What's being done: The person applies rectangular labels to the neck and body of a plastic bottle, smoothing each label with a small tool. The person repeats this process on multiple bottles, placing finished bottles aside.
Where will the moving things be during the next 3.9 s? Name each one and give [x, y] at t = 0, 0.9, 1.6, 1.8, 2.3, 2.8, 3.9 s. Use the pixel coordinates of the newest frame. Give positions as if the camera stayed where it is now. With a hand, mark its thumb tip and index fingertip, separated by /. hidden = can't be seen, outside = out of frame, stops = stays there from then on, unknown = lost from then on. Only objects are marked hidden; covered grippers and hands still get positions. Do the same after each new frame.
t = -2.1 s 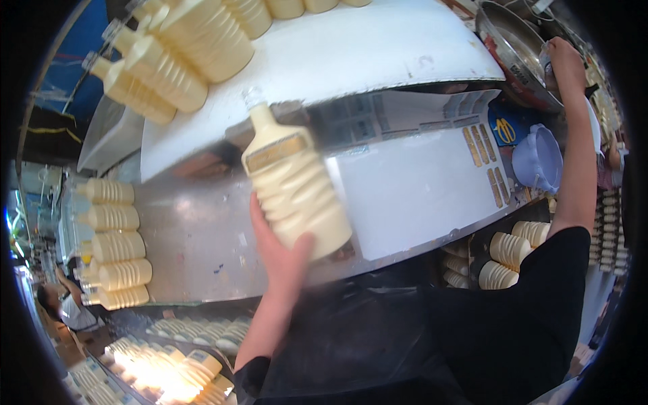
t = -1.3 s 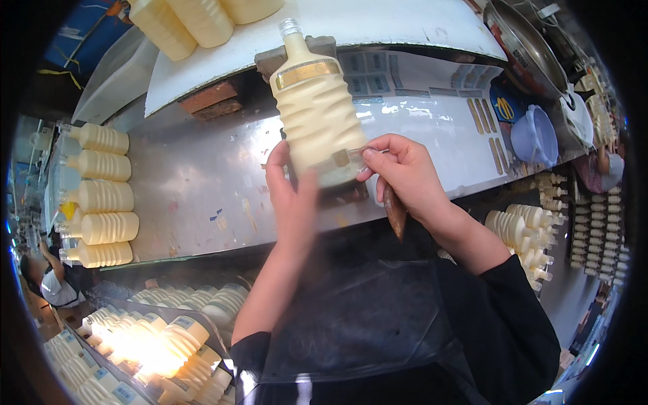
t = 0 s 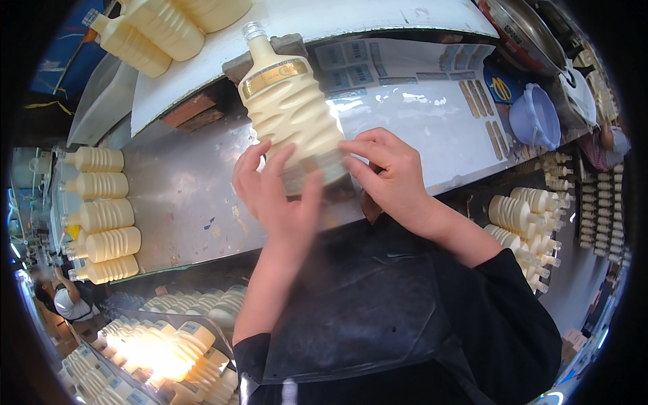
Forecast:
pale green label with gold crest: [314, 168] [326, 166] [327, 166] [314, 173] stops
left hand: [313, 172]/[286, 146] [321, 165]/[310, 147] [318, 164]/[304, 141] [285, 164]/[264, 138] [291, 166]/[267, 149] [293, 167]/[266, 149] unknown
right hand: [349, 162]/[346, 148] [343, 155]/[343, 140] [342, 141]/[339, 124] [341, 148]/[336, 131] [331, 158]/[335, 132] [330, 158]/[335, 133] [337, 160]/[331, 129]

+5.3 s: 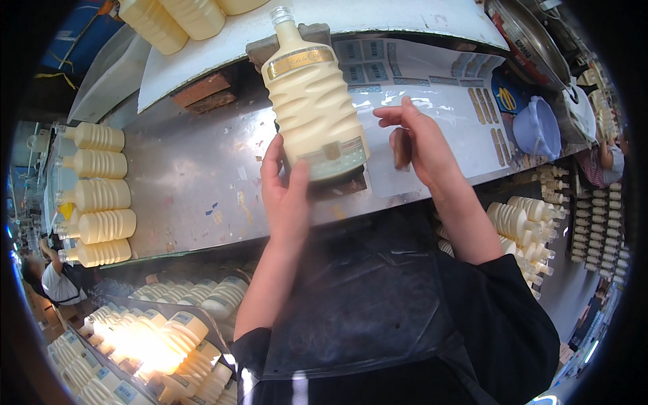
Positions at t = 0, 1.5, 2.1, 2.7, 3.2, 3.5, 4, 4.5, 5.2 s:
pale green label with gold crest: [331, 159] [331, 161] [331, 162] [342, 156] [343, 156] [336, 160] [313, 166] [328, 166] [329, 163]
small brown flat scraper: [401, 148] [389, 183] [388, 186] [394, 176] [401, 176] [407, 184] [403, 201] [391, 188] [376, 194]
left hand: [302, 160]/[280, 135] [283, 154]/[276, 130] [299, 162]/[279, 135] [345, 176]/[291, 134] [343, 178]/[290, 134] [336, 182]/[290, 137] [311, 181]/[291, 146] [324, 185]/[277, 141] [313, 156]/[281, 135]
right hand: [394, 107]/[376, 107] [374, 131]/[360, 125] [361, 136]/[351, 127] [374, 124]/[356, 127] [380, 122]/[362, 124] [385, 128]/[363, 127] [378, 153]/[350, 131] [365, 142]/[354, 126] [338, 164]/[354, 131]

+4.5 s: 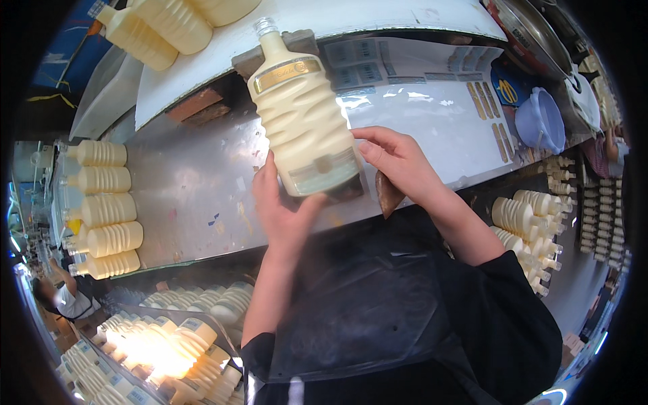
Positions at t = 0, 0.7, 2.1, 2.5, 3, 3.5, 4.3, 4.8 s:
pale green label with gold crest: [323, 173] [324, 170] [323, 171] [323, 171] [323, 171] [344, 166] stops
small brown flat scraper: [388, 193] [373, 200] [375, 204] [377, 208] [376, 200] [369, 197] stops
left hand: [320, 193]/[271, 151] [307, 165]/[276, 145] [292, 167]/[269, 146] [293, 167]/[268, 147] [297, 168]/[263, 147] [331, 160]/[329, 143] [331, 160]/[331, 142] [334, 161]/[336, 144]
right hand: [358, 148]/[348, 131] [332, 172]/[348, 136] [356, 159]/[353, 149] [357, 164]/[357, 150] [355, 157]/[359, 151] [358, 155]/[358, 146] stops

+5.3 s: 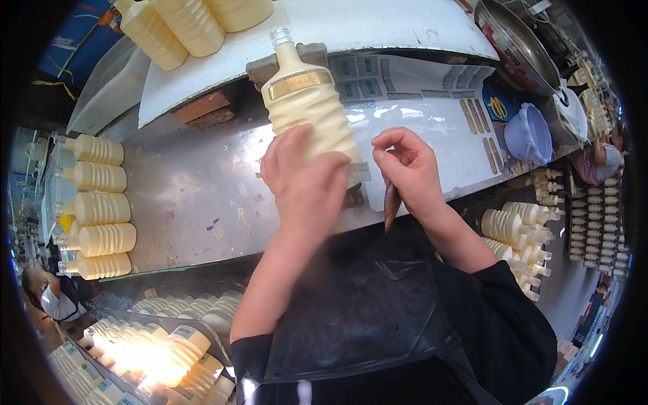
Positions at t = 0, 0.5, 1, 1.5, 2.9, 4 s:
cream ribbed bottle with gold label: [309, 122] [310, 124] [307, 128] [299, 136] [308, 125] [308, 124]
pale green label with gold crest: [356, 173] [321, 184] [435, 71] hidden [328, 176] [325, 178]
small brown flat scraper: [392, 205] [376, 223] [475, 125] hidden [388, 214] [383, 208]
left hand: [340, 169]/[340, 162] [283, 170]/[280, 142] [320, 195]/[275, 157] [313, 204]/[266, 169] [306, 171]/[281, 156] [298, 175]/[277, 157]
right hand: [372, 157]/[369, 146] [355, 181]/[355, 179] [451, 67]/[445, 66] [520, 56]/[527, 60] [352, 162]/[353, 162] [345, 166]/[343, 145]

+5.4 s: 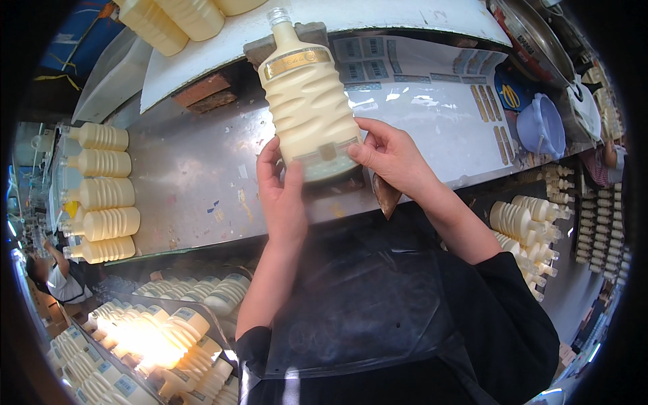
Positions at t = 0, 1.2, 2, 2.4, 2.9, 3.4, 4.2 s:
small brown flat scraper: [386, 194] [388, 194] [393, 193] [392, 193] [399, 185] stops
left hand: [296, 160]/[280, 136] [308, 166]/[280, 136] [307, 167]/[284, 138] [306, 167]/[282, 137] [332, 172]/[290, 138] stops
right hand: [349, 149]/[346, 125] [349, 152]/[350, 124] [355, 149]/[351, 124] [353, 150]/[350, 123] [372, 127]/[359, 120] [371, 128]/[354, 125] [380, 145]/[354, 127]

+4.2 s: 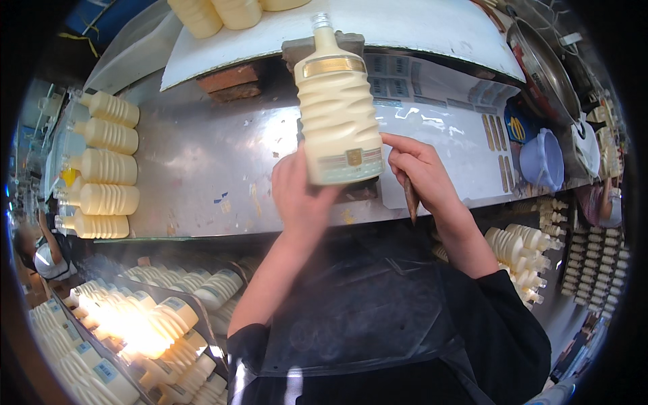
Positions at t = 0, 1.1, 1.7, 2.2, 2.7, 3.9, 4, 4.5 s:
pale green label with gold crest: [350, 165] [322, 170] [343, 170] stops
small brown flat scraper: [410, 197] [408, 217] [405, 209] [396, 210] [401, 193] [362, 173] [381, 169] [376, 168]
left hand: [342, 178]/[307, 140] [324, 178]/[301, 145] [331, 186]/[295, 144] [321, 159]/[298, 137] [327, 163]/[294, 138] [337, 164]/[295, 131] [339, 163]/[296, 131] [328, 156]/[296, 130]
right hand: [396, 158]/[372, 139] [392, 162]/[369, 136] [385, 156]/[373, 138] [367, 161]/[369, 138] [389, 139]/[377, 131] [375, 169]/[371, 147] [392, 166]/[393, 144] [388, 166]/[388, 143]

